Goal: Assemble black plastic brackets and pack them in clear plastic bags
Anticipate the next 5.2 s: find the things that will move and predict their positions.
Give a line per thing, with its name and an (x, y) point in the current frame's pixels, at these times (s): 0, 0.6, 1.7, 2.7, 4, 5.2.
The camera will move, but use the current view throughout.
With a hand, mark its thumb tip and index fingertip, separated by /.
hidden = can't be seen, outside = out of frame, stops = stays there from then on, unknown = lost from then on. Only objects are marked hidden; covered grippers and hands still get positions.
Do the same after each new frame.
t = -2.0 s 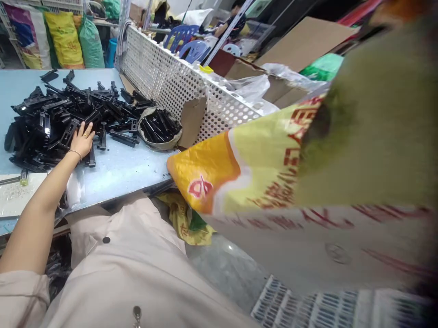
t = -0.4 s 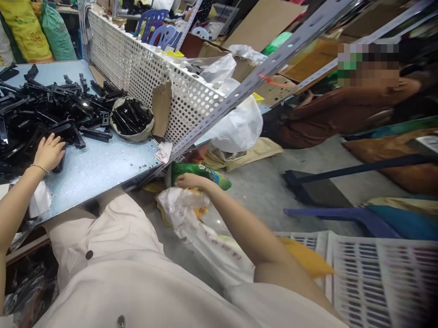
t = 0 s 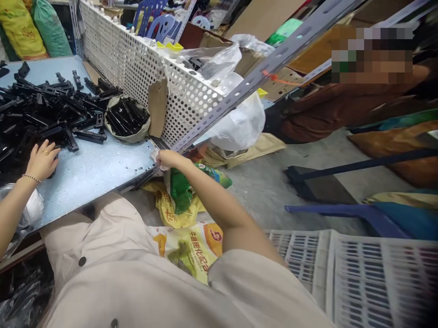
small crumpled white rag: (158, 159) (159, 153) (154, 146) stops
black plastic bracket: hidden hidden hidden (53, 167) (40, 163) (70, 161)
black plastic bracket: hidden hidden (82, 135) (82, 135) (82, 135) (89, 142)
left hand: (58, 159)/(59, 150) (58, 159)/(60, 152) (54, 175)/(52, 156) (73, 172)/(70, 170) (55, 161)/(56, 166) (86, 168)/(76, 160)
right hand: (163, 165)/(159, 162) (165, 152)/(160, 147) (70, 154)/(66, 141) (69, 158)/(75, 167) (68, 180)/(77, 193) (97, 147)/(95, 142)

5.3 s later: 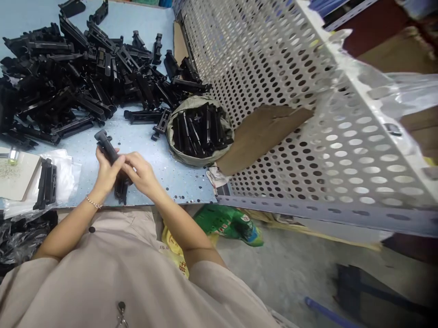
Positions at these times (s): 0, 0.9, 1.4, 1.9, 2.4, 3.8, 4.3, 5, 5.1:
black plastic bracket: (109, 151) (101, 171) (136, 174) stops
black plastic bracket: (161, 124) (161, 124) (145, 133) (107, 162) (88, 165) (111, 195) stops
black plastic bracket: (142, 117) (142, 117) (142, 117) (142, 117) (142, 117) (91, 170) (94, 180) (107, 173) (107, 173)
black plastic bracket: (47, 183) (47, 183) (47, 183) (47, 183) (47, 183) (47, 183) (47, 183) (76, 184) (78, 180)
left hand: (122, 161)/(109, 143) (102, 168)/(100, 158) (113, 157)/(117, 149) (112, 164)/(102, 146) (91, 158)/(87, 161) (89, 148)/(89, 148) (72, 170)/(75, 161) (80, 186)/(72, 162) (83, 181)/(67, 157)
right hand: (128, 158)/(125, 150) (119, 153)/(122, 154) (158, 146)/(155, 142) (117, 153)/(116, 159) (108, 155)/(110, 158) (98, 185)/(102, 190) (93, 178)/(89, 175) (75, 165)/(86, 168) (81, 157)/(87, 169)

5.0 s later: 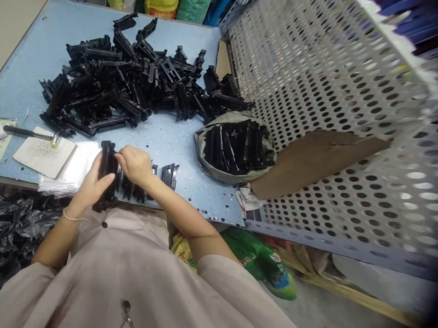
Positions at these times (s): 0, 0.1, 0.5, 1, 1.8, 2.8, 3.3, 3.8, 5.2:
black plastic bracket: (138, 190) (138, 190) (138, 190) (151, 168) (137, 175) stops
black plastic bracket: (126, 185) (126, 185) (126, 185) (126, 185) (126, 185) (126, 185) (126, 185) (134, 172) (98, 177)
black plastic bracket: (107, 170) (110, 168) (102, 164) (119, 169) (99, 160) (100, 177) (33, 237) hidden hidden
clear plastic bag: hidden hidden hidden hidden (87, 174) (88, 169) (42, 233) hidden hidden
left hand: (114, 172)/(109, 149) (117, 169)/(105, 144) (105, 157)/(97, 139) (117, 160)/(111, 149) (92, 171)/(90, 174) (84, 185)/(88, 165) (30, 231)/(34, 229) (41, 227)/(38, 231) (75, 170)/(78, 157)
right hand: (113, 152)/(118, 159) (121, 145)/(120, 159) (108, 191)/(115, 191) (137, 178)/(138, 162) (105, 176)/(100, 174) (107, 178)/(100, 184) (112, 188)/(109, 178) (137, 177)/(139, 162) (102, 181)/(99, 184)

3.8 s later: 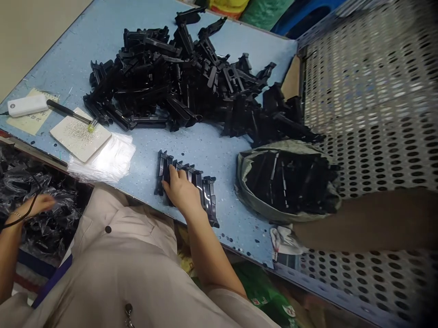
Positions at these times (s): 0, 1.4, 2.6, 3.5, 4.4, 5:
black plastic bracket: (183, 173) (183, 173) (183, 173) (183, 173) (180, 183) (161, 164)
black plastic bracket: (166, 175) (132, 172) hidden hidden hidden hidden
clear plastic bag: hidden hidden (121, 165) (127, 162) (141, 166) (152, 159)
left hand: (59, 203)/(54, 205) (104, 157)/(110, 145) (69, 189)/(63, 193) (130, 170)/(116, 170) (132, 169)/(137, 160) (138, 191)/(159, 180)
right hand: (165, 181)/(171, 166) (131, 176)/(126, 178) (135, 167)/(135, 168) (134, 164)/(135, 168) (175, 194)/(177, 181) (147, 179)/(149, 172)

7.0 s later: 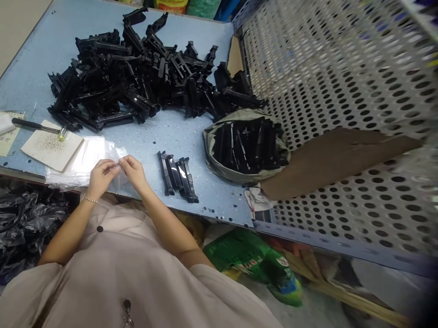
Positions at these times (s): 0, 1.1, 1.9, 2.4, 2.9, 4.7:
black plastic bracket: (188, 179) (188, 179) (188, 179) (184, 166) (170, 166) hidden
black plastic bracket: (170, 173) (154, 174) (129, 165) hidden hidden hidden
clear plastic bag: (118, 165) (129, 156) (126, 160) hidden hidden hidden
left hand: (116, 168)/(115, 165) (117, 166)/(122, 158) (119, 189)/(131, 179) unknown
right hand: (119, 158)/(121, 166) (154, 186)/(149, 182) (125, 184)/(130, 165) (179, 168)/(183, 161) (169, 174)/(173, 171) unknown

